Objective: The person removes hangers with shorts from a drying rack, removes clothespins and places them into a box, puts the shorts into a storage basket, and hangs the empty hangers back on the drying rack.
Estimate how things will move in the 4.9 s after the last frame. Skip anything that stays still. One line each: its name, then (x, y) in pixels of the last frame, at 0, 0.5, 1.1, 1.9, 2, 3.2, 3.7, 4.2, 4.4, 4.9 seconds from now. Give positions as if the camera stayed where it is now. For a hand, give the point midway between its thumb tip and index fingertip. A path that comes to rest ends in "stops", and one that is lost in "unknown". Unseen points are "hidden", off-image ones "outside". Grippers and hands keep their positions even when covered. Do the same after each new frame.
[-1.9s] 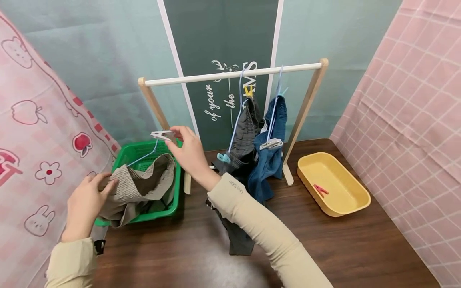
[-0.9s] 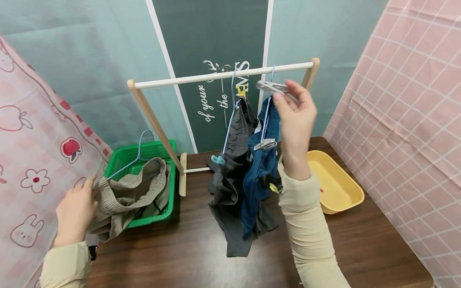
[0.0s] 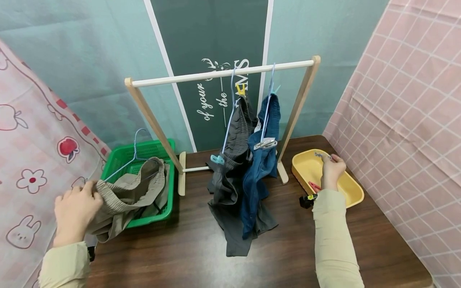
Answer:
gray clothespin: (323, 156) (326, 179) (322, 186) stops
khaki shorts: (130, 198) (130, 197) (131, 198) (132, 199) (131, 199) (124, 191) (121, 185) (116, 183) (114, 183) (108, 179)
light blue wire hanger: (134, 159) (139, 161) (136, 164) (131, 165) (132, 165) (112, 152) (99, 147) (80, 149) (75, 151) (50, 155)
left hand: (95, 189) (102, 190) (104, 193) (103, 189) (103, 188) (79, 183) (67, 183) (53, 187) (49, 188) (31, 195)
right hand: (334, 154) (339, 180) (335, 188) (334, 195) (334, 196) (333, 195) (333, 171) (327, 146) (323, 139) (314, 120)

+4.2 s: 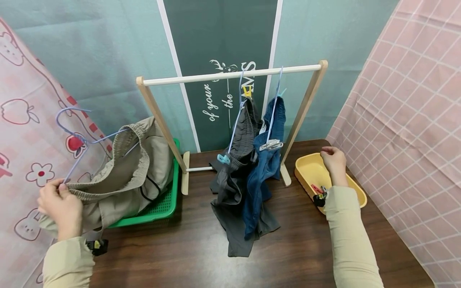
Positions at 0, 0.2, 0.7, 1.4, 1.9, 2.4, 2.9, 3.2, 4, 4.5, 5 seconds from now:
khaki shorts: (122, 180) (121, 180) (115, 175) (113, 177) (117, 185) (125, 187) (129, 193) (131, 194) (140, 191) (136, 190) (135, 188)
light blue wire hanger: (89, 145) (84, 146) (61, 150) (53, 160) (70, 166) (90, 164) (118, 164) (124, 165) (127, 161) (113, 163) (108, 164)
left hand: (62, 181) (58, 182) (41, 188) (36, 198) (43, 201) (57, 194) (81, 183) (89, 181) (108, 171) (91, 174) (83, 176)
right hand: (331, 150) (327, 142) (320, 123) (280, 119) (234, 143) (191, 171) (175, 171) (171, 170) (175, 164) (185, 154) (190, 153)

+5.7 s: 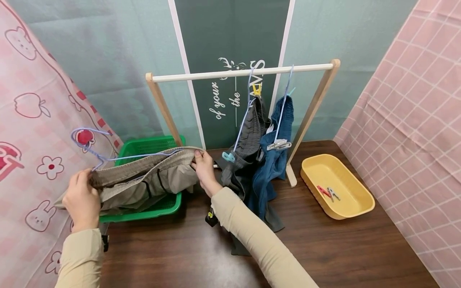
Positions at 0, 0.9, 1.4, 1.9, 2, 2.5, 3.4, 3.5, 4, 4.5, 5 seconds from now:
khaki shorts: (143, 183) (139, 191) (140, 191) (143, 190) (143, 190) (142, 189) (123, 193) stops
light blue wire hanger: (105, 161) (114, 155) (128, 151) (140, 151) (143, 149) (147, 146) (146, 137) (148, 137) (155, 135) (165, 130) (170, 127)
left hand: (86, 177) (98, 169) (112, 166) (123, 163) (125, 162) (130, 158) (135, 153) (137, 153) (145, 150) (154, 145) (158, 144)
right hand: (197, 150) (178, 174) (170, 184) (172, 190) (172, 190) (176, 190) (196, 155) (197, 150) (224, 111) (310, 70) (333, 90)

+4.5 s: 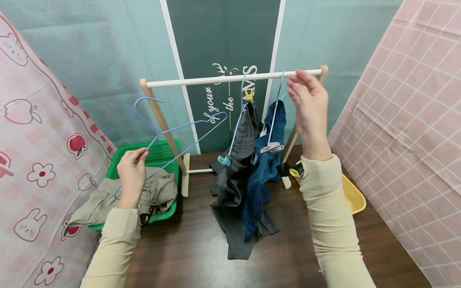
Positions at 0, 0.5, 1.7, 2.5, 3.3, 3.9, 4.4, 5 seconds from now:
light blue wire hanger: (159, 134) (164, 131) (169, 118) (178, 116) stops
left hand: (149, 150) (153, 149) (159, 138) (170, 134) (173, 135) (210, 137) (235, 138) (239, 140)
right hand: (300, 75) (323, 93) (312, 98) stops

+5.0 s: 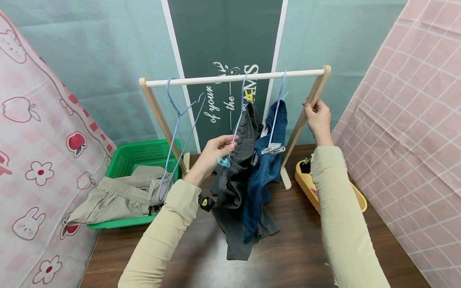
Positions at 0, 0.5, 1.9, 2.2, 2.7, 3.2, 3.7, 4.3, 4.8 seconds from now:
dark gray shorts: (235, 175) (233, 175) (217, 172) (208, 172) (201, 176) (185, 177) (163, 175) (148, 178) (149, 183)
light blue wire hanger with yellow and teal clips: (240, 116) (236, 114) (204, 108) (191, 111) (165, 118) (116, 123) (67, 131) (41, 139) (53, 146)
left hand: (239, 141) (235, 141) (186, 135) (172, 137) (147, 145) (101, 154) (56, 168) (35, 180) (42, 184)

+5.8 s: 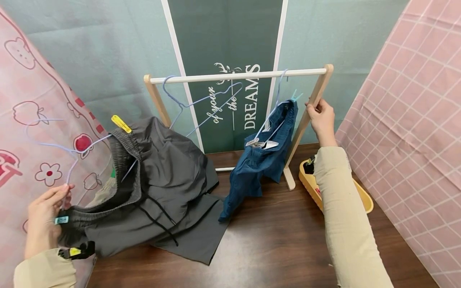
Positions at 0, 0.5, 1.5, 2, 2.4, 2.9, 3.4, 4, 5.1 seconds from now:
dark gray shorts: (155, 194) (158, 201) (164, 206) (154, 199) (145, 191) (131, 171) (109, 151) (101, 155) (137, 177)
light blue wire hanger with yellow and teal clips: (79, 155) (97, 158) (117, 168) (81, 158) (66, 148) (34, 129) (4, 130) (17, 114) (113, 143)
left hand: (68, 186) (84, 186) (101, 193) (75, 187) (62, 181) (44, 165) (31, 158) (40, 152) (92, 168)

